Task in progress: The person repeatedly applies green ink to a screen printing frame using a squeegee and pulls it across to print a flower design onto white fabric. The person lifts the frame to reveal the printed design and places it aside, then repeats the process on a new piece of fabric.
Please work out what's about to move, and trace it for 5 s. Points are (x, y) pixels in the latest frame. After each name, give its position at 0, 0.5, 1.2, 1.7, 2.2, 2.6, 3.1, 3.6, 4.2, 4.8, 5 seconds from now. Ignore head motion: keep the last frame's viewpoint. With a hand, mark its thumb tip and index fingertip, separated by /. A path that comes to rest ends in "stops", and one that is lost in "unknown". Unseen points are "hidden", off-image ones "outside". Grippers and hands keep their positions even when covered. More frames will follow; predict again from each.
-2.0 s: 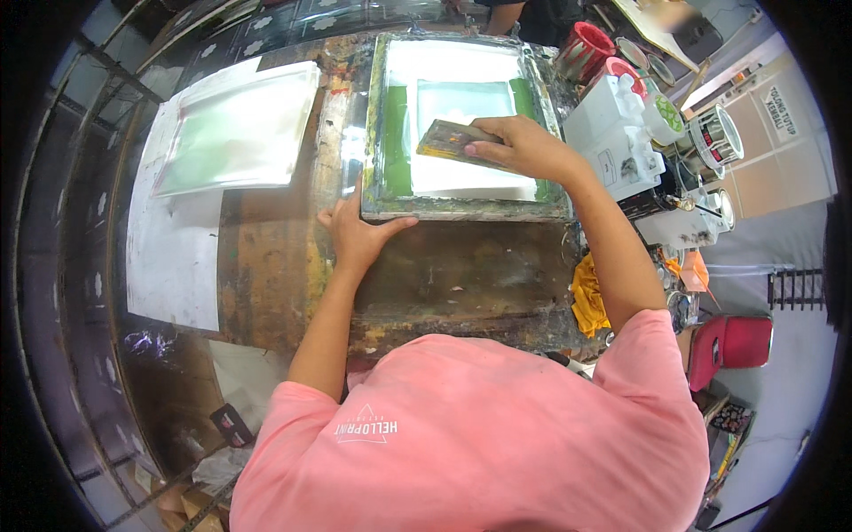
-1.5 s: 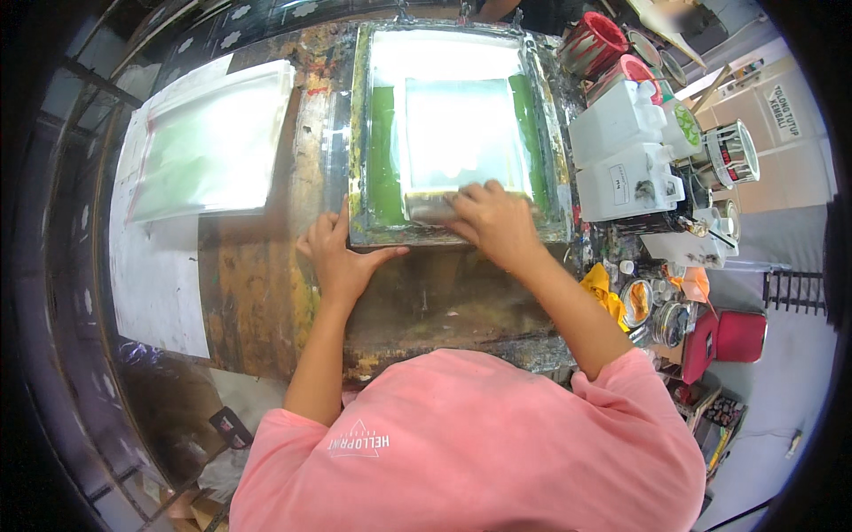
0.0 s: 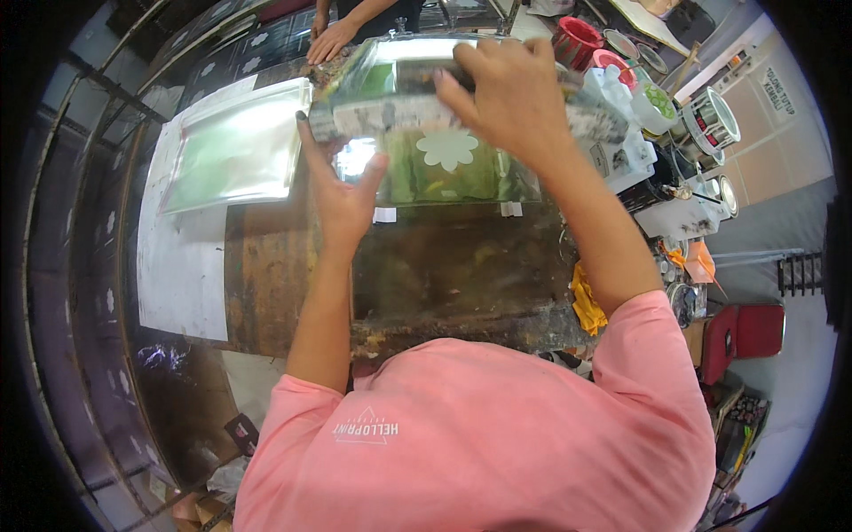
wooden squeegee: (473, 77) (464, 42) outside outside outside hidden hidden hidden (462, 195) (448, 95) (445, 71)
screen printing frame: (455, 82) (440, 35) (419, 22) (416, 20) (416, 22) (437, 33) (436, 47) (427, 45) (450, 129) stops
clear plastic sheet: (447, 160) (447, 148) (291, 124) (258, 82) (258, 82) hidden hidden hidden hidden hidden hidden
clear plastic sheet: hidden hidden hidden (236, 155) (237, 150) (426, 142) (439, 151) (441, 150) hidden hidden hidden
left hand: (390, 156)/(328, 121) (422, 206)/(373, 173) (233, 156)/(212, 144) (270, 187)/(252, 169) (245, 149)/(247, 154) (467, 189)/(440, 162) (514, 236)/(485, 172) (511, 232)/(488, 176) (408, 232)/(359, 188) stops
right hand: (443, 79)/(468, 65) outside/(473, 3) outside outside (441, 1)/(477, 3) outside/(468, 3) outside outside (453, 202)/(464, 188) (433, 103)/(446, 94) (433, 79)/(445, 72)

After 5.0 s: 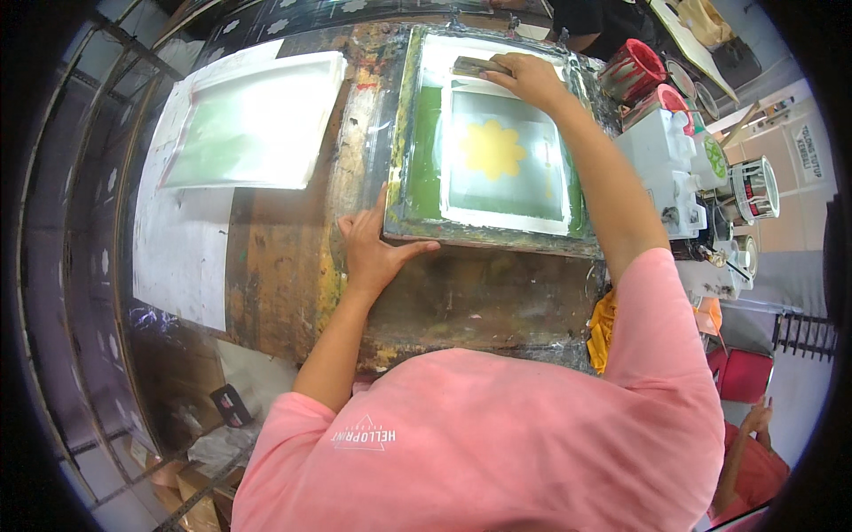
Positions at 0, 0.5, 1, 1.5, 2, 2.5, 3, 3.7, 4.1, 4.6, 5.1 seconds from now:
wooden squeegee: (497, 70) (500, 211) (546, 45) (544, 19) outside outside outside hidden hidden hidden (495, 223)
screen printing frame: (495, 138) (497, 137) (526, 78) (514, 26) (498, 14) (488, 9) (499, 19) (533, 53) (523, 56) (517, 70) (495, 140)
clear plastic sheet: hidden hidden (491, 163) (502, 156) (279, 120) (135, 120) (135, 120) (135, 120) (135, 120) hidden hidden
clear plastic sheet: hidden hidden hidden hidden hidden hidden (243, 132) (487, 162) (487, 166) (495, 180) (495, 180)
left hand: (435, 251)/(387, 187) (436, 243)/(386, 183) (445, 207)/(381, 144) (444, 161)/(404, 124) (225, 131)/(204, 114) (286, 175)/(269, 157) (292, 131)/(292, 132) (552, 269)/(539, 197) (553, 275)/(547, 204) (491, 191)/(447, 143) (433, 246)/(387, 187)
right hand: (483, 78)/(496, 71) (490, 213)/(510, 198) (532, 49)/(558, 47) outside/(578, 12) outside outside (543, 3)/outside outside/(575, 12) outside/(571, 7) (522, 26)/(559, 41) (485, 234)/(496, 219)

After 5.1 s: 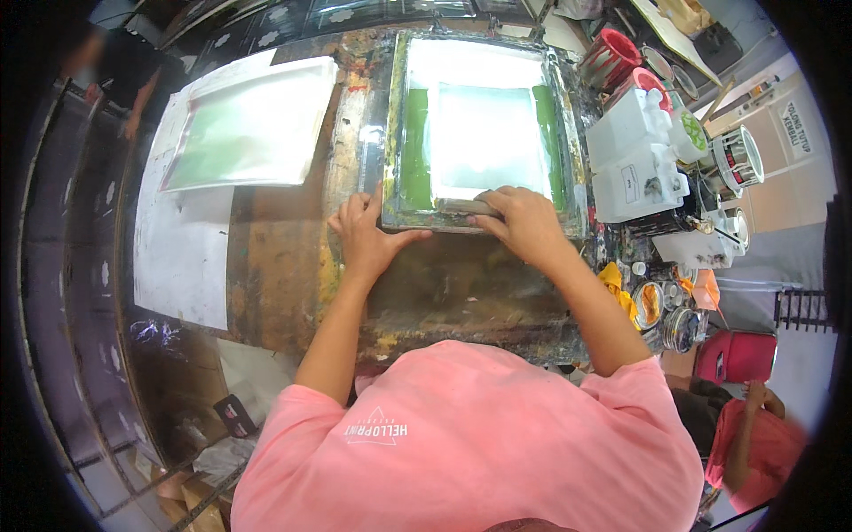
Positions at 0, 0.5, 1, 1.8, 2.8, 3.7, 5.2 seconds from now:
wooden squeegee: (485, 207) (480, 94) (484, 87) (516, 66) outside outside hidden
screen printing frame: (479, 130) (476, 135) (478, 129) (495, 83) (467, 12) (467, 24) (489, 49)
clear plastic sheet: (477, 158) (477, 158) (477, 158) (477, 158) (310, 117) (157, 133) hidden
clear plastic sheet: hidden hidden hidden hidden hidden (249, 128) (469, 154)
left hand: (426, 236)/(380, 181) (425, 241)/(380, 184) (427, 239)/(379, 183) (429, 166)/(360, 117) (238, 151)/(211, 134) (269, 160)/(263, 147) (544, 254)/(526, 185)
right hand: (475, 219)/(485, 204) (465, 105)/(478, 96) (472, 94)/(485, 85) (501, 67)/(526, 56) outside (510, 3)/(547, 20) outside

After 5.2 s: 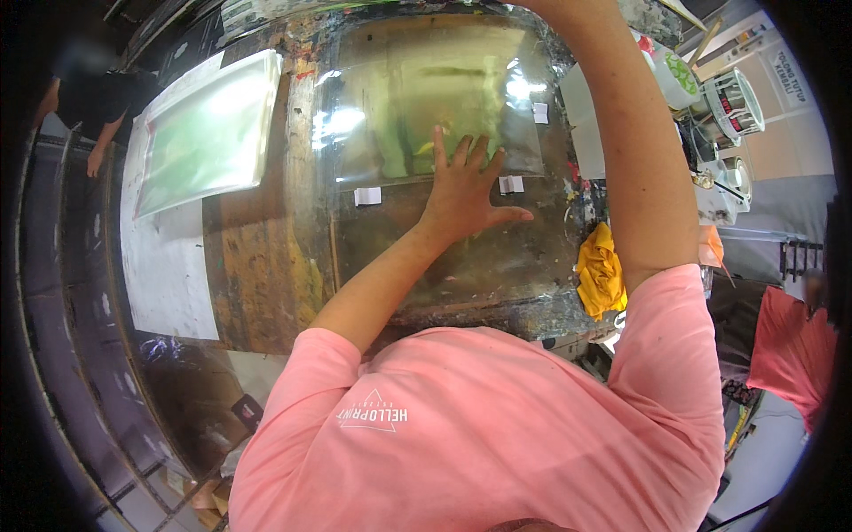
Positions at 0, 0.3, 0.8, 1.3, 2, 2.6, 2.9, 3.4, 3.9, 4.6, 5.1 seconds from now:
wooden squeegee: hidden hidden (458, 108) (454, 152) (459, 67) (459, 104) outside outside outside outside outside
screen printing frame: (413, 5) (397, 3) (436, 82) (442, 101) (441, 94) (441, 69) (437, 11) outside outside outside outside
clear plastic sheet: (429, 122) (423, 121) (432, 177) (432, 177) (432, 177) (432, 177) (432, 177) (439, 97) (221, 123) (160, 158) (160, 158)
left hand: (527, 219)/(499, 147) (525, 216)/(500, 145) (381, 160)/(337, 124) (396, 223)/(344, 179) (398, 218)/(336, 169) (365, 151)/(301, 118) (386, 180)/(320, 137) (368, 119)/(329, 96) (169, 195)/(150, 184) (238, 168)/(222, 144) (242, 146)/(247, 135)
right hand: outside outside (434, 116)/(454, 77) (434, 168)/(442, 146) (422, 75)/(436, 62) (436, 114)/(459, 92) outside outside outside outside outside

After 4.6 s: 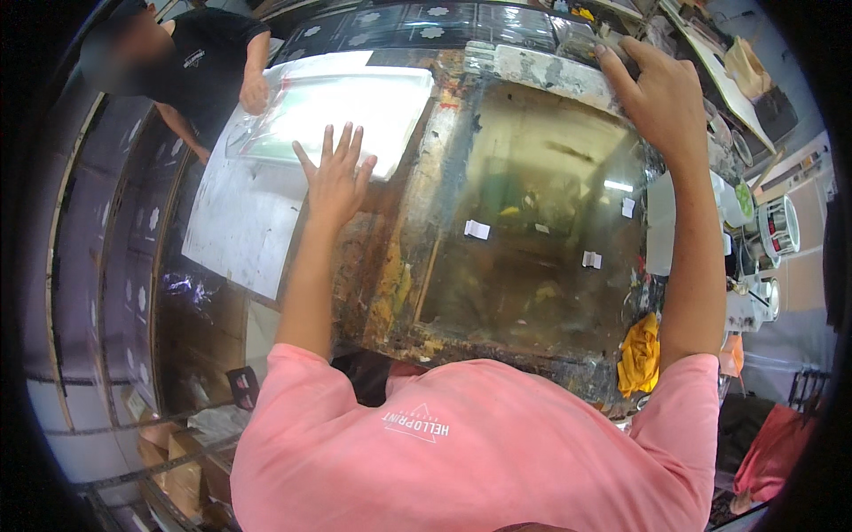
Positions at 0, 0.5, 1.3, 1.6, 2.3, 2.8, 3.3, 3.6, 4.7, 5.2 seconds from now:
wooden squeegee: (602, 51) (603, 46) hidden hidden hidden hidden (550, 242) (559, 171) (578, 204) (588, 154)
screen printing frame: (566, 60) (564, 57) (602, 91) (582, 81) (595, 88) (584, 107) (557, 172) (556, 173) (572, 158) (604, 89)
clear plastic sheet: hidden (349, 118) (549, 193) (545, 185) stops
left hand: (368, 158)/(359, 131) (386, 141)/(387, 134) (589, 298)/(593, 226) (590, 281)/(589, 211) (563, 276)/(554, 219) (511, 163)/(473, 118) (485, 257)/(456, 208) (484, 262)/(459, 209) (499, 206)/(456, 161) (497, 244)/(459, 191)
right hand: (604, 53)/(624, 43) (599, 48)/(621, 41) (604, 37)/(628, 63) (602, 34)/(626, 56) (594, 53)/(621, 58) (586, 82)/(614, 74) (536, 252)/(550, 240) (542, 176)/(556, 169) (559, 203)/(578, 190) (600, 47)/(624, 70)

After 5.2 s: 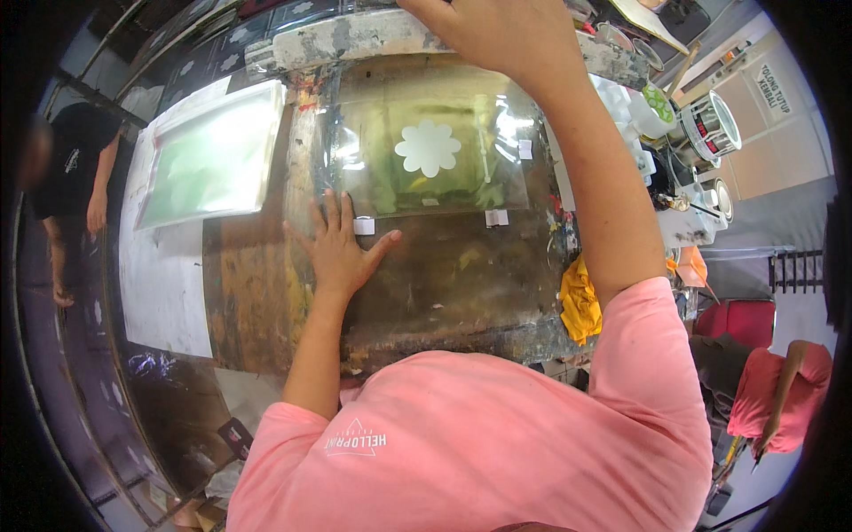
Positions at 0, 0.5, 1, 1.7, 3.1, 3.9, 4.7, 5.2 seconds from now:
wooden squeegee: (442, 111) (431, 47) outside outside hidden (447, 169) (429, 84) (434, 121)
screen printing frame: (433, 32) (399, 15) (381, 15) (384, 19) (414, 32) (429, 127) stops
clear plastic sheet: (427, 152) (375, 128) (189, 170) (113, 248) hidden hidden hidden hidden
clear plastic sheet: hidden hidden hidden (212, 158) (421, 155) hidden hidden hidden
left hand: (392, 231)/(338, 190) (282, 165)/(258, 137) (155, 229)/(129, 229) (228, 183)/(225, 174) (523, 248)/(490, 179) (386, 226)/(341, 186) (388, 250)/(335, 199) (390, 246)/(332, 197)
right hand: outside/(457, 2) outside outside outside outside (434, 183)/(448, 167) (411, 92)/(425, 81) (418, 133)/(431, 119)

